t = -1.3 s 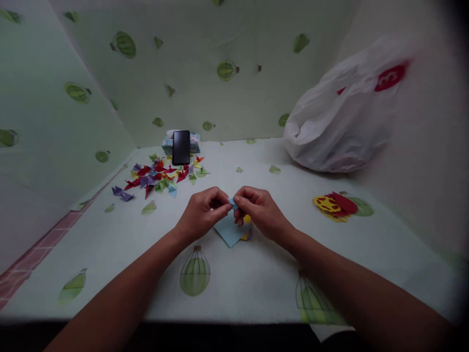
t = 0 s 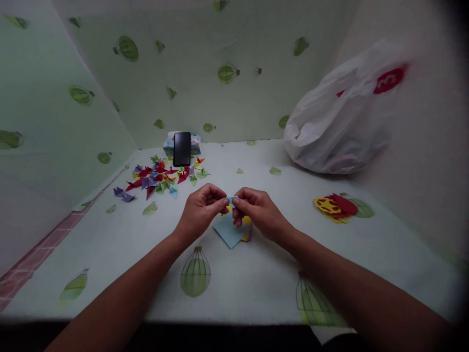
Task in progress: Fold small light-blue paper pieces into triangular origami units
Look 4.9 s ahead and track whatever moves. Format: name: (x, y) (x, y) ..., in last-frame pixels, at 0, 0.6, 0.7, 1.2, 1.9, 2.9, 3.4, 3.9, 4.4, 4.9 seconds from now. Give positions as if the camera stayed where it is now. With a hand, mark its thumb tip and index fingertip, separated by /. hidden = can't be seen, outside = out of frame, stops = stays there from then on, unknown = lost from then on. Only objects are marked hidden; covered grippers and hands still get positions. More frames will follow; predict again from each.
left hand: (231, 201)/(224, 199) (229, 198)/(221, 200) (229, 198)/(221, 200) (229, 199)/(221, 193) (233, 201)/(227, 207) (235, 203)/(228, 211) (231, 196)/(230, 202) (232, 200)/(228, 206) (237, 203)/(232, 214) (232, 197)/(228, 207)

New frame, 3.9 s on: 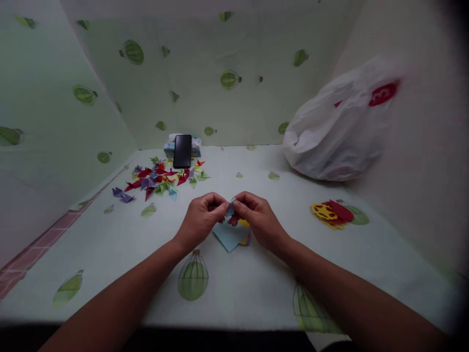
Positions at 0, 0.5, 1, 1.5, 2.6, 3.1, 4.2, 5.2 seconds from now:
small light-blue folded paper: (230, 210) (236, 211) (231, 203) (234, 211) (230, 205) (230, 204) (229, 205) (228, 201)

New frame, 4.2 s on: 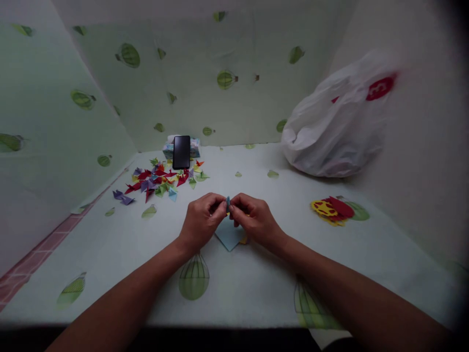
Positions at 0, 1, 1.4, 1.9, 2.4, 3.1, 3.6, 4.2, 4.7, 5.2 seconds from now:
left hand: (226, 203)/(228, 207) (230, 204)/(227, 201) (232, 205)/(226, 198) (230, 204)/(227, 205) (228, 204)/(228, 205) (232, 206)/(230, 213) (232, 204)/(232, 210) (226, 199)/(224, 215) stops
right hand: (231, 208)/(232, 214) (231, 204)/(231, 206) (231, 204)/(233, 208) (231, 203)/(233, 205) (230, 203)/(234, 205) (232, 200)/(236, 212) (233, 198)/(237, 208) (236, 196)/(238, 206) (234, 201)/(235, 200) (234, 202)/(236, 203)

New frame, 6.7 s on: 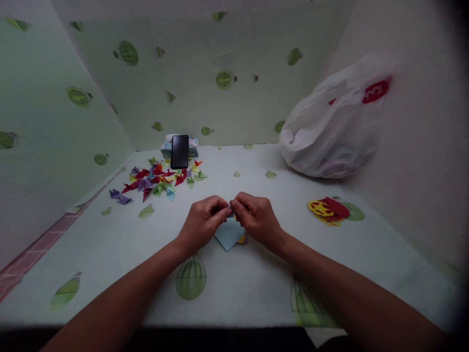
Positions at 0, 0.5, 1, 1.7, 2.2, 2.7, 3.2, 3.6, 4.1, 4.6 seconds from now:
left hand: (233, 211)/(230, 215) (228, 202)/(224, 207) (227, 202)/(222, 214) (230, 203)/(226, 219) (233, 209)/(228, 222) (232, 209)/(230, 223) (230, 207)/(230, 221) (229, 202)/(228, 219) (229, 202)/(227, 211) (233, 210)/(231, 219)
right hand: (231, 201)/(241, 216) (226, 209)/(233, 220) (224, 215)/(232, 225) (228, 201)/(240, 220) (228, 202)/(240, 219) (228, 201)/(237, 214) (228, 200)/(236, 211) (227, 201)/(233, 209) (226, 203)/(235, 209) (230, 200)/(238, 214)

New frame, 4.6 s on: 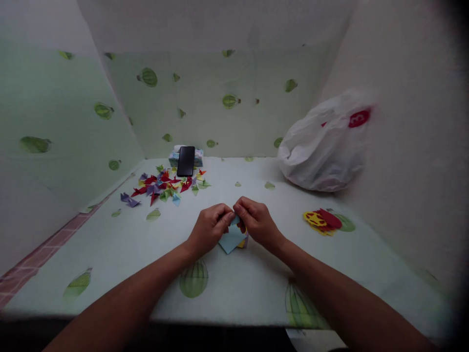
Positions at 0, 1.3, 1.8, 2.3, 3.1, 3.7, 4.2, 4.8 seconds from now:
small light-blue folded paper: (235, 218) (230, 206) (230, 208) (231, 207) (229, 208) (229, 210) (231, 208) (230, 205)
left hand: (235, 214)/(233, 223) (232, 207)/(227, 207) (231, 209)/(229, 208) (226, 208)/(229, 209) (226, 208)/(227, 210) (225, 210)/(227, 214) (226, 209)/(227, 211) (222, 205)/(226, 208)
right hand: (233, 205)/(240, 219) (232, 207)/(234, 209) (234, 207)/(234, 211) (235, 205)/(235, 211) (230, 209)/(234, 214) (233, 210)/(231, 214) (235, 208)/(235, 213) (233, 206)/(235, 209)

